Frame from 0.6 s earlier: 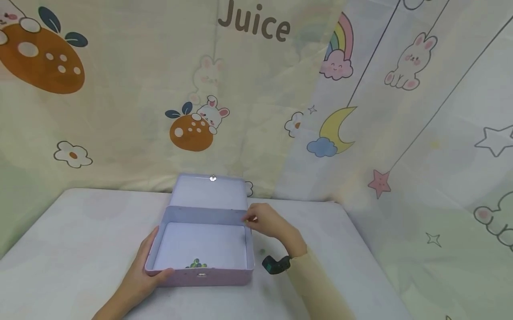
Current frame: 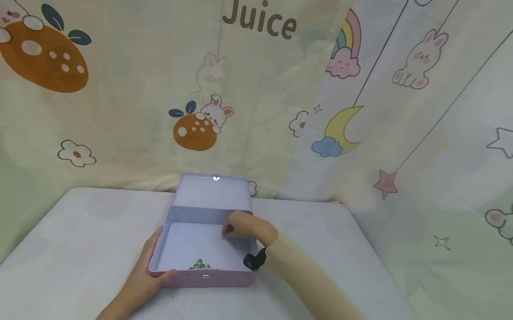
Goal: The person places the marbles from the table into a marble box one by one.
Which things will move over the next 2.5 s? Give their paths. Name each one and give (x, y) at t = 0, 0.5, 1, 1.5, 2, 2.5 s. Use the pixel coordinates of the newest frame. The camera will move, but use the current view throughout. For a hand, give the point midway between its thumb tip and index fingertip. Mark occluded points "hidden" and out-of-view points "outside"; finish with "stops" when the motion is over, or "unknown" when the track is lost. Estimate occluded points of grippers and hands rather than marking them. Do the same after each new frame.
green glass marble: (223, 236) (216, 236) (188, 255) (188, 255) (188, 255) hidden
green glass marble: (266, 252) (266, 252) (266, 252) (265, 251) (263, 250) (255, 222)
right hand: (226, 237) (221, 238) (263, 234) (267, 252) (266, 251) (258, 227)

